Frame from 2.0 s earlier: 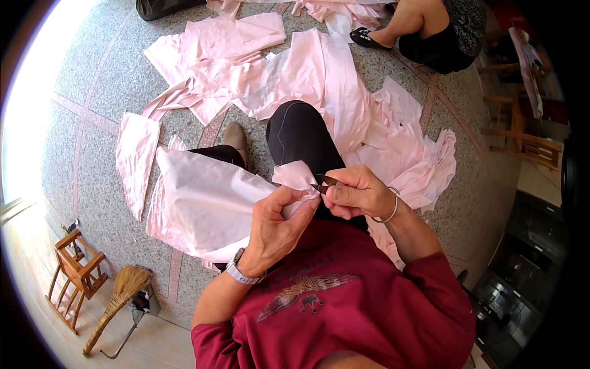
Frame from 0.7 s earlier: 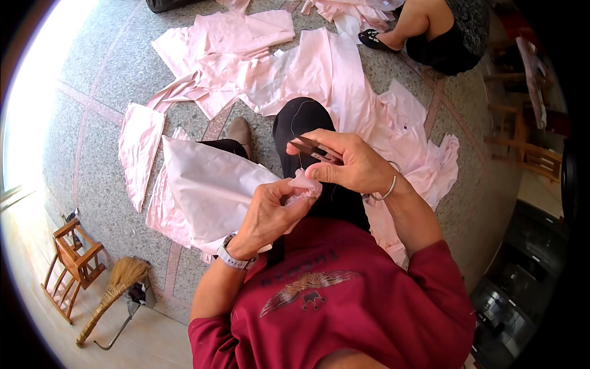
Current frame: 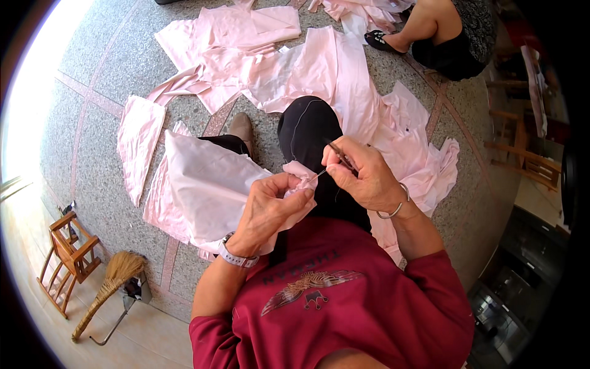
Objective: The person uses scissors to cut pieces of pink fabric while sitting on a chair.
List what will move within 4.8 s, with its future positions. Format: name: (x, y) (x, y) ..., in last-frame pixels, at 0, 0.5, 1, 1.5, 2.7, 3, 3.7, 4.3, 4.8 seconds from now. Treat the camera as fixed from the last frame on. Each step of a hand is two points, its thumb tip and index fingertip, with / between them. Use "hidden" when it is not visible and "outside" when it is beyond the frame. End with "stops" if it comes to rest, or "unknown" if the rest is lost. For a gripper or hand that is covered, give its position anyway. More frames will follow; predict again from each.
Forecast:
small dark thread scissors: (343, 159) (328, 165) (334, 169) (344, 212) (323, 161) (326, 158) (320, 167) (311, 208) (296, 163)
left hand: (311, 190)/(308, 193) (312, 191)/(308, 193) (307, 186)/(306, 184) (298, 177)/(299, 177) (308, 184)/(307, 177) (306, 184)/(308, 181) (299, 182)/(300, 176) (299, 183)/(302, 181) (302, 190)/(302, 193)
right hand: (333, 167)/(336, 165) (323, 171)/(319, 162) (323, 179)/(328, 179) (331, 220)/(338, 216) (315, 177)/(320, 184) (316, 172)/(321, 178) (315, 183)/(317, 181) (314, 208)/(307, 212) (293, 169)/(293, 163)

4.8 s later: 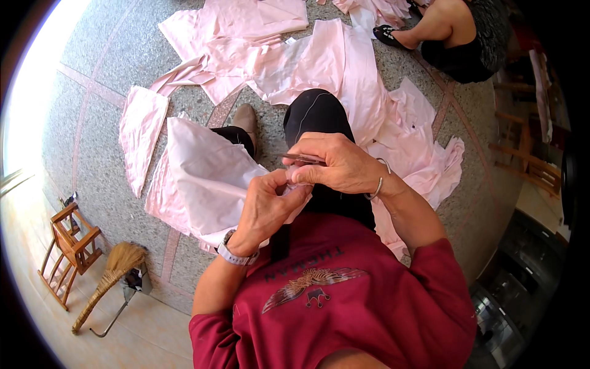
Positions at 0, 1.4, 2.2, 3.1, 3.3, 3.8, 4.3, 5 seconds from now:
small dark thread scissors: (302, 159) (344, 134) (332, 177) (325, 176) (324, 176) (352, 169) (338, 156) (345, 141)
left hand: (307, 187)/(307, 189) (302, 186)/(302, 183) (299, 172)/(308, 173) (300, 175)/(308, 176) (308, 180)/(312, 181) (307, 177)/(309, 180) (309, 179)/(311, 181) (301, 179)/(298, 176)
right hand: (299, 165)/(299, 159) (329, 151)/(326, 153) (333, 179)/(323, 183) (327, 180)/(323, 193) (326, 180)/(325, 194) (335, 182)/(337, 168) (321, 166)/(324, 167) (329, 150)/(331, 150)

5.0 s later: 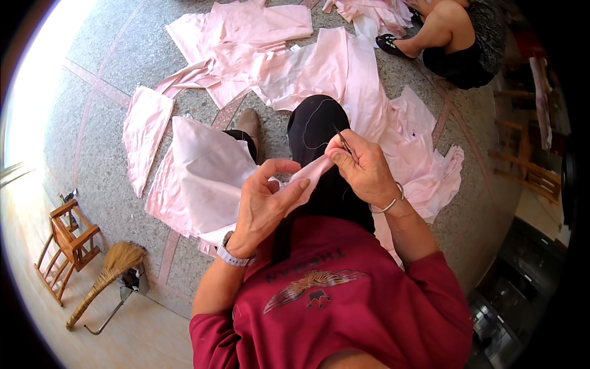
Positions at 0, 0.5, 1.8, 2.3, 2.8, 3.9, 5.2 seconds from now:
small dark thread scissors: (346, 145) (401, 134) (392, 115) (314, 187) (313, 189) (336, 139) (326, 177)
pale pink fabric piece: (218, 175) (242, 162) (244, 175) (239, 179) stops
left hand: (303, 181)/(300, 178) (275, 203)/(269, 192) (298, 179)/(297, 185) (288, 181)/(296, 182) (287, 184)/(295, 185) (286, 183)/(289, 184) (296, 173)/(301, 177)
right hand: (331, 153)/(333, 153) (381, 135)/(381, 140) (388, 117)/(388, 116) (315, 193)/(310, 201) (315, 195)/(305, 198) (330, 141)/(332, 133) (325, 181)/(327, 188)

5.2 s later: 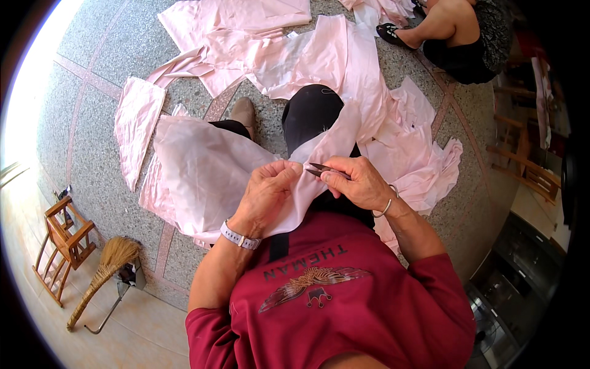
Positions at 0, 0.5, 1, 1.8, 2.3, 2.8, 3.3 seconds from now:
small dark thread scissors: (327, 172) (324, 175) (317, 182) (318, 141) (360, 131) (320, 179) (318, 178)
pale pink fabric piece: (230, 173) (228, 172) (221, 173) (216, 175) (221, 173) (215, 177) (213, 175)
left hand: (296, 167)/(301, 170) (304, 171)/(309, 174) (300, 175)/(302, 179) (288, 179)/(289, 179) (296, 173)/(298, 178) (282, 169)/(293, 174) (281, 171)/(292, 175)
right hand: (326, 176)/(328, 183) (323, 180)/(325, 191) (321, 194)/(323, 200) (311, 154)/(302, 142) (353, 140)/(347, 130) (322, 184)/(317, 184) (320, 183)/(316, 186)

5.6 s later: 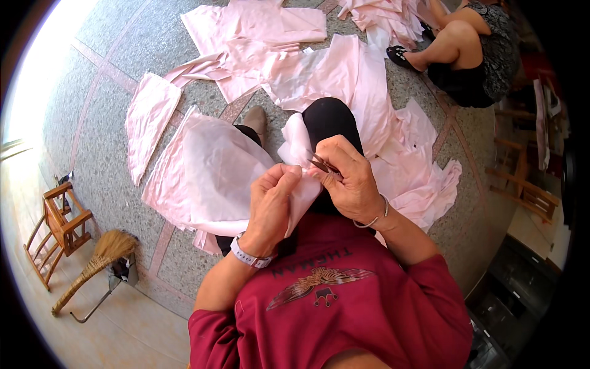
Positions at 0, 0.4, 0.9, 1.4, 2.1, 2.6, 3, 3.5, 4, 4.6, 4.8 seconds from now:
small dark thread scissors: (324, 165) (319, 211) (291, 160) (351, 159) (384, 147) (349, 189) (348, 188) (341, 186) (404, 169) (357, 160) (358, 153)
pale pink fabric piece: (232, 170) (228, 171) (238, 171) (237, 172) (249, 174) (246, 175) (246, 175) (242, 174) stops
left hand: (294, 169)/(302, 173) (289, 164)/(293, 172) (289, 208)/(296, 211) (280, 201)/(281, 194) (331, 181)/(335, 183) (322, 180)/(332, 184) (321, 181)/(331, 184) (328, 189)/(332, 187) (324, 188)/(325, 190) (324, 185)/(322, 182) (328, 184)/(323, 184)
right hand: (315, 168)/(318, 162) (306, 217)/(313, 214) (299, 176)/(293, 183) (344, 181)/(349, 178) (373, 150)/(371, 146) (350, 193)/(352, 204) (350, 191)/(352, 203) (343, 190)/(346, 205) (399, 183)/(391, 188) (343, 174)/(346, 176) (343, 167)/(343, 169)

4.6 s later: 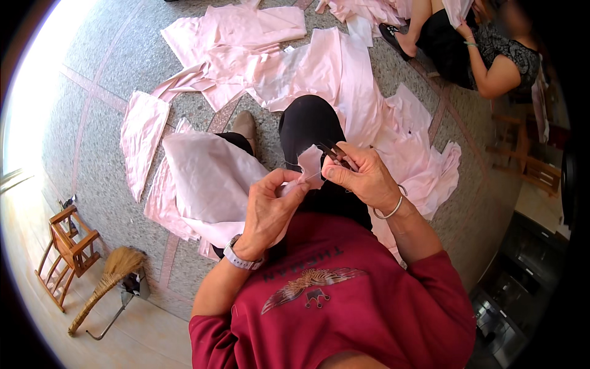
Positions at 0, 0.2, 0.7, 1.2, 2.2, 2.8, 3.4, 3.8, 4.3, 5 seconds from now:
small dark thread scissors: (338, 156) (336, 149) (328, 137) (402, 109) (308, 198) (302, 195) (310, 272) (309, 161) (321, 162) (314, 188)
pale pink fabric piece: (221, 183) (220, 181) (216, 181) (249, 170) (250, 184) (251, 181) (258, 178) (253, 178) (244, 178) (252, 177)
left hand: (308, 184)/(306, 182) (311, 184)/(306, 184) (309, 187)/(302, 187) (280, 190)/(277, 193) (282, 192)/(291, 195) (281, 191)/(289, 195) (287, 194)/(291, 200) (280, 193)/(284, 197) (292, 195)/(292, 192) (284, 180)/(292, 187)
right hand: (324, 172)/(329, 174) (322, 165)/(323, 167) (337, 147)/(323, 140) (385, 112)/(387, 118) (311, 203)/(301, 202) (304, 201)/(305, 213) (311, 268)/(311, 263) (309, 172)/(302, 159) (316, 173)/(310, 163) (317, 191)/(318, 194)

